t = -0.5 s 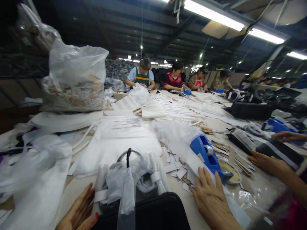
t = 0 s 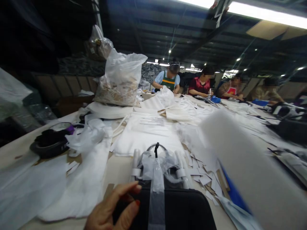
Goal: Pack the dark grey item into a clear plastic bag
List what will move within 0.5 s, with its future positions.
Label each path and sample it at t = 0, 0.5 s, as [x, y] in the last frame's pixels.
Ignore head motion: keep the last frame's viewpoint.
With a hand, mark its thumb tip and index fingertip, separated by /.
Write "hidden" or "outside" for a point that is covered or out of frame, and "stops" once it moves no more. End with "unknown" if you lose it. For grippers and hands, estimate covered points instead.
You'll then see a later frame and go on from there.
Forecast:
dark grey case with wrapped handles: [161, 203] [155, 194]
white foam strip: [178, 195] [91, 209]

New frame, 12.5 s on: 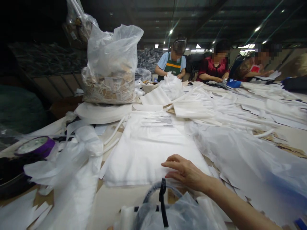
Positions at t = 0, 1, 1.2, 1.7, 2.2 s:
right hand: [167, 176]/[161, 165] [157, 165]/[161, 168] [156, 166]/[161, 165] [163, 170]/[162, 166] [161, 166]/[171, 162]

